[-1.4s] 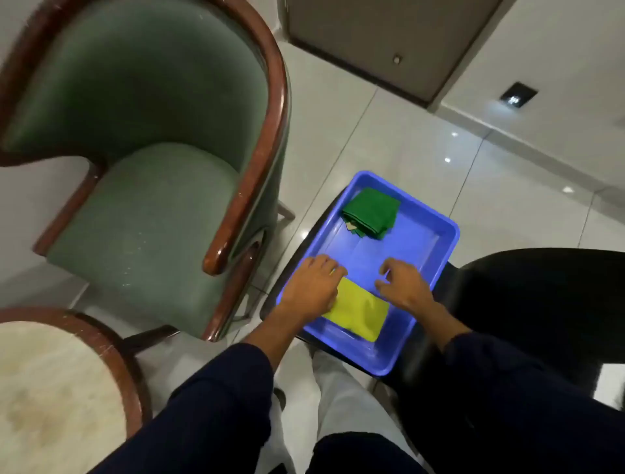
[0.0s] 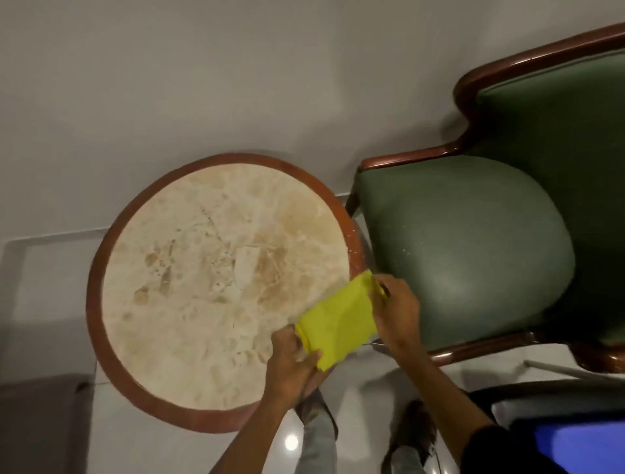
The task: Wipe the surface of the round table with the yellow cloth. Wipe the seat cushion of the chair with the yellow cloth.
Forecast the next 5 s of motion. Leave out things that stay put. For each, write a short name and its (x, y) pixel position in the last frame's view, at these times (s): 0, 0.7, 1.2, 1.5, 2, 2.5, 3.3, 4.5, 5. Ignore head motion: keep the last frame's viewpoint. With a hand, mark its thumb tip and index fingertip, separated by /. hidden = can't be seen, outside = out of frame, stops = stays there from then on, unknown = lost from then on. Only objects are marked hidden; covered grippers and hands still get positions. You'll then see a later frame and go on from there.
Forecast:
yellow cloth: (340, 321) (307, 207) (325, 270) (331, 214) (466, 265) (523, 215) (409, 291) (451, 259) (445, 308)
left hand: (324, 353)/(299, 330) (262, 266)/(245, 247) (258, 266)/(239, 246) (264, 263)/(244, 245) (377, 232)/(368, 205) (371, 232)/(362, 208) (367, 225)/(357, 204) (369, 225)/(357, 212) (437, 275)/(441, 260)
right hand: (374, 295)/(378, 278) (293, 217)/(301, 193) (317, 285)/(321, 258) (323, 219)/(334, 199) (452, 260)/(471, 246) (515, 204)/(537, 199) (397, 303)/(387, 277) (432, 256)/(438, 238) (448, 322)/(457, 329)

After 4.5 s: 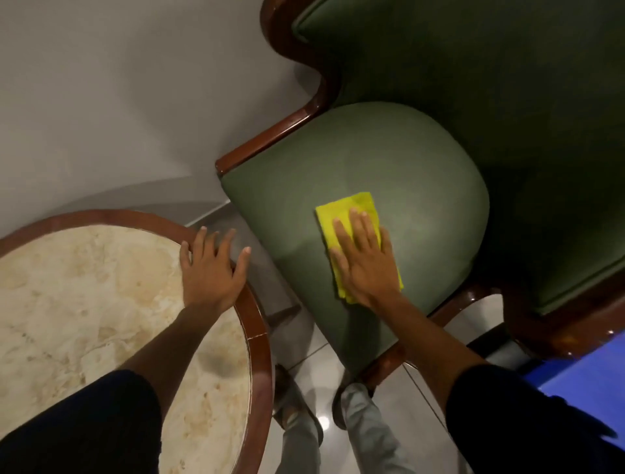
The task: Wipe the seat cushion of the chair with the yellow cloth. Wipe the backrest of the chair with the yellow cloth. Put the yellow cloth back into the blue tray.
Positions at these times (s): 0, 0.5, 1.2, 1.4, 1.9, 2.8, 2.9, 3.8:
yellow cloth: (357, 246) (371, 310) outside outside outside outside outside outside
left hand: (244, 249)/(229, 233) (347, 275)/(349, 251) outside outside outside outside outside outside
right hand: (334, 253)/(336, 225) (376, 330)/(392, 326) outside outside outside outside outside outside

